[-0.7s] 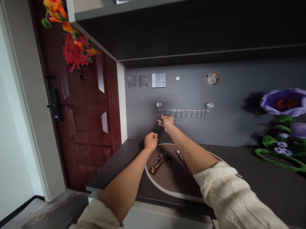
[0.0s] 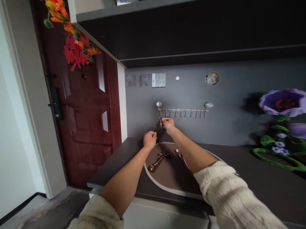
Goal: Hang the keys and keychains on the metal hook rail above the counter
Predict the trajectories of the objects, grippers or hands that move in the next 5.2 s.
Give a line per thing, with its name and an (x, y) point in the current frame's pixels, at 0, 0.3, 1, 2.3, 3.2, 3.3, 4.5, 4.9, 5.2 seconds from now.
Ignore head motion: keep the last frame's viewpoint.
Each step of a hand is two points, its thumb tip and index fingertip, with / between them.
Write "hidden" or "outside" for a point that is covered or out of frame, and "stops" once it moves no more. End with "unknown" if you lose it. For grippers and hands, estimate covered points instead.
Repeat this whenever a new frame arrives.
silver key on a ring: (165, 153) (165, 153) (165, 153) (164, 147) (166, 140) (166, 138) (167, 125) (167, 121) (167, 121)
left hand: (156, 133)/(157, 137) (157, 134)/(158, 136) (162, 147)/(163, 147) (165, 142)/(164, 143) (165, 136)/(164, 137) (163, 135)/(163, 136) (162, 137)/(162, 139) stops
right hand: (163, 120)/(162, 120) (164, 122)/(163, 121) (168, 152)/(168, 152) (167, 140)/(166, 142) (166, 136)/(167, 138) (167, 135)/(167, 137) unknown

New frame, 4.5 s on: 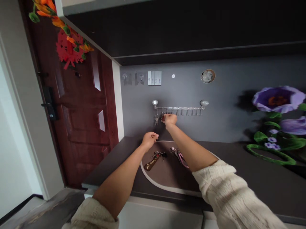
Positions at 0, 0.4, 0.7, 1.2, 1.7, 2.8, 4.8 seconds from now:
left hand: (159, 135)/(158, 137) (158, 135)/(158, 137) (158, 136)/(158, 137) (158, 139)/(158, 139) (160, 149)/(160, 146) (163, 147)/(162, 147) (162, 136)/(161, 138)

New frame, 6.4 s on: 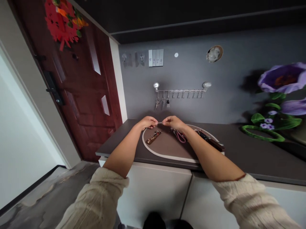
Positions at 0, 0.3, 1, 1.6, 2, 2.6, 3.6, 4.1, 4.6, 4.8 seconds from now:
keys with brown strap keychain: (153, 137) (153, 137) (153, 136) (159, 134) (164, 130) (166, 125) (171, 113) (173, 106) (174, 109) (173, 110)
left hand: (158, 124)/(158, 123) (159, 128)/(159, 126) (159, 128)/(160, 128) (164, 124)/(163, 125) (165, 121)/(164, 122) (163, 116)/(162, 117) (162, 116)/(163, 118) stops
right hand: (163, 124)/(163, 123) (164, 134)/(162, 131) (163, 130)/(162, 129) (164, 123)/(164, 122) (165, 119)/(166, 118) (167, 118)/(166, 116) (173, 105)/(174, 106) (174, 99)/(174, 100) (174, 101)/(174, 102) (175, 104)/(175, 103)

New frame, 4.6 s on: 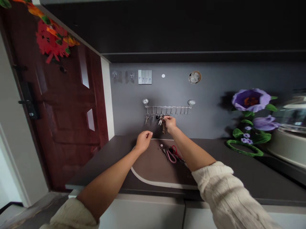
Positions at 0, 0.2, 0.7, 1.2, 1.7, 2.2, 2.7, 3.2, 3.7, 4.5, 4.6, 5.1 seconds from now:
keys with pink loop keychain: (170, 155) (170, 155) (170, 155) (170, 155) (169, 155) (168, 151) (169, 147) (165, 140) (167, 134) (170, 122) stops
left hand: (152, 133)/(153, 135) (152, 133)/(153, 135) (157, 129)/(157, 131) (160, 140)/(160, 140) (161, 140)/(161, 140) (163, 138)/(163, 139) (164, 136)/(163, 136) (160, 131)/(160, 131) (160, 131)/(160, 130) (161, 134)/(161, 134) stops
right hand: (163, 116)/(162, 117) (163, 119)/(163, 118) (165, 130)/(165, 129) (164, 144)/(166, 145) (164, 145)/(166, 147) (163, 138)/(165, 140) (164, 131)/(165, 134) (163, 133)/(162, 133) (168, 128)/(167, 129) (169, 113)/(168, 115) (168, 113)/(167, 116) (169, 118)/(168, 119)

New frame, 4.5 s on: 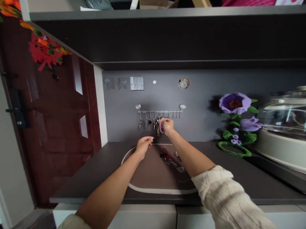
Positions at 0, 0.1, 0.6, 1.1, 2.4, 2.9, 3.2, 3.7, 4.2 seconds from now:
bunch of keys with black head: (163, 156) (163, 156) (163, 156) (163, 156) (163, 156) (162, 157) (160, 155) (160, 153) (159, 149)
left hand: (153, 138)/(154, 138) (153, 138)/(153, 138) (153, 139)/(153, 138) (153, 138)/(153, 138) (156, 144)/(156, 144) (158, 147)/(158, 146) (159, 147)/(159, 146) (160, 145)/(159, 146) (158, 141)/(158, 142)
right hand: (161, 117)/(160, 120) (160, 118)/(159, 120) (162, 122)/(160, 123) (162, 124)/(161, 124) (159, 152)/(161, 153) (159, 149)/(161, 151) (159, 147)/(160, 148) (159, 143)/(160, 144) (160, 142)/(161, 142)

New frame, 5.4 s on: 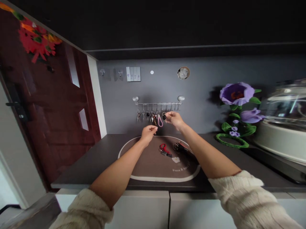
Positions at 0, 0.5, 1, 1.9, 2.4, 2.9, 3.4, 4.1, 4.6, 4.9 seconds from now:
left hand: (158, 128)/(158, 129) (157, 129)/(157, 130) (158, 129)/(158, 130) (158, 131)/(158, 132) (156, 137)/(156, 136) (156, 142)/(156, 141) (155, 143)/(155, 141) (157, 137)/(157, 136) (160, 136)/(160, 135) (160, 133)/(160, 133)
right hand: (166, 115)/(166, 115) (164, 113)/(164, 113) (164, 111)/(164, 111) (164, 114)/(164, 114) (161, 128)/(161, 128) (161, 149)/(160, 148) (161, 151)/(159, 150) (159, 140)/(161, 141) (161, 134)/(162, 134) (161, 132)/(161, 132)

